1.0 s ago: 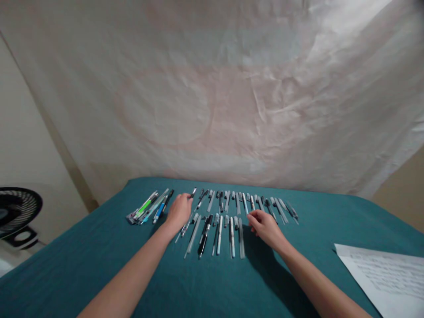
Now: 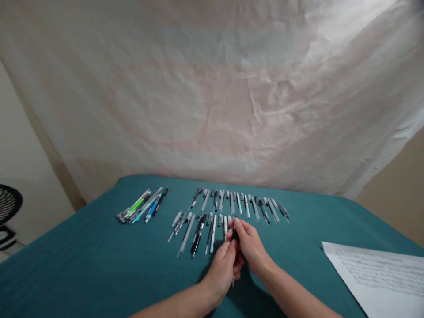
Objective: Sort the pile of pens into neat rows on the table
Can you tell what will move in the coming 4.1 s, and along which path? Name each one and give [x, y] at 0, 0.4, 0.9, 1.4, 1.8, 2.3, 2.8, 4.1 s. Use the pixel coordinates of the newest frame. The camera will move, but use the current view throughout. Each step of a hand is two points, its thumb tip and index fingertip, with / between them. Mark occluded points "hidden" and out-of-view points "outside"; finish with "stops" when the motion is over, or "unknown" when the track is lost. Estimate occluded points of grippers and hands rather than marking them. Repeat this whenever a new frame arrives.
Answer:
clear pen with black grip: [234, 251] [234, 254] [234, 255] [227, 247] [226, 247] [226, 246] [229, 240] [233, 230]
left hand: [236, 239]/[241, 251] [236, 242]/[243, 252] [237, 242]/[242, 254] [228, 235]/[235, 243] [227, 234]/[234, 243] [227, 233]/[235, 242] [231, 236]/[238, 245] [231, 228]/[236, 236]
right hand: [236, 220]/[229, 226] [237, 221]/[230, 230] [242, 211]/[235, 215] [242, 220]/[240, 218] [242, 220]/[241, 222] [241, 216]/[242, 223] [231, 219]/[233, 227] [246, 206]/[240, 208]

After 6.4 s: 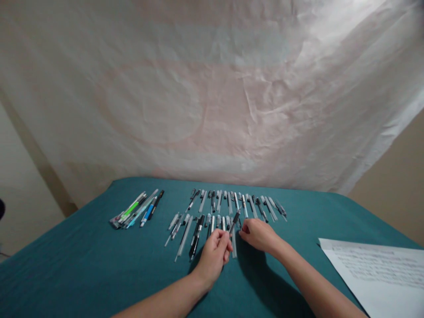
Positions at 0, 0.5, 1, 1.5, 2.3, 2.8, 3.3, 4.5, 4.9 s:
clear pen with black grip: [230, 231] [230, 231] [230, 232] [235, 235] [230, 231] [233, 231] [252, 241] [249, 245] [249, 245]
thin pen ink refill: hidden hidden hidden [262, 202] [245, 245] stops
light blue and white pen: [136, 217] [136, 217] [136, 217] [136, 217] [136, 217] [136, 217] [136, 217] [136, 217] [146, 207]
left hand: [228, 232]/[231, 239] [228, 232]/[230, 239] [229, 233]/[231, 239] [233, 237]/[234, 243] [228, 233]/[232, 238] [230, 233]/[232, 240] [225, 231]/[232, 238] [203, 205]/[204, 206] [158, 208]/[151, 203]
right hand: [243, 232]/[246, 235] [241, 224]/[245, 230] [243, 210]/[240, 212] [275, 191]/[274, 193] [242, 220]/[245, 227] [238, 216]/[235, 221] [243, 222]/[247, 222] [250, 232]/[253, 239] [251, 232]/[254, 239]

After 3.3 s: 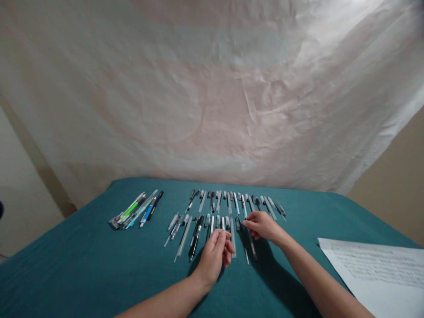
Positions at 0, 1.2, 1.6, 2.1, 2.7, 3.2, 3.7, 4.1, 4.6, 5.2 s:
translucent gray pen: [142, 208] [142, 208] [146, 202] [148, 203] [151, 205] [189, 195] [247, 229] [244, 236] [246, 243] [245, 245]
blue and black pen: [151, 208] [151, 208] [151, 208] [157, 200] [165, 198] [161, 206] stops
light blue and white pen: [134, 218] [134, 218] [145, 208] [156, 197] [162, 196] [153, 210] stops
translucent pen cap: hidden hidden hidden hidden hidden [196, 181] [249, 209] [243, 216] stops
left hand: [224, 231]/[231, 238] [202, 206]/[203, 207] [157, 208]/[151, 204] [155, 210]/[158, 201] [161, 205]/[161, 199] [187, 199]/[189, 196] [247, 234]/[248, 232] [245, 238]/[250, 242] [250, 244]/[250, 253] [251, 245]/[251, 251]
right hand: [242, 223]/[246, 222] [249, 232]/[252, 239] [250, 232]/[253, 239] [249, 232]/[251, 240] [248, 235]/[253, 244] [251, 235]/[257, 245] [251, 204]/[247, 212] [246, 208]/[238, 214] [244, 211]/[238, 213] [246, 211]/[239, 213]

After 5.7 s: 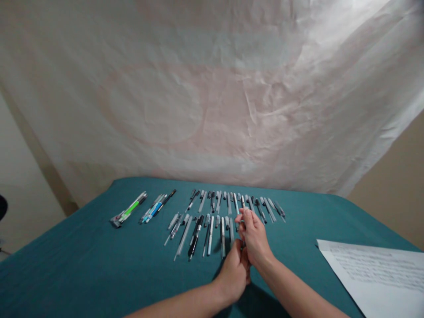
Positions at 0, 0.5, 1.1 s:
translucent pen cap: [242, 214] [250, 210] [250, 223]
right hand: [246, 211]/[239, 212] [250, 210]/[249, 215] [248, 222]/[248, 222]

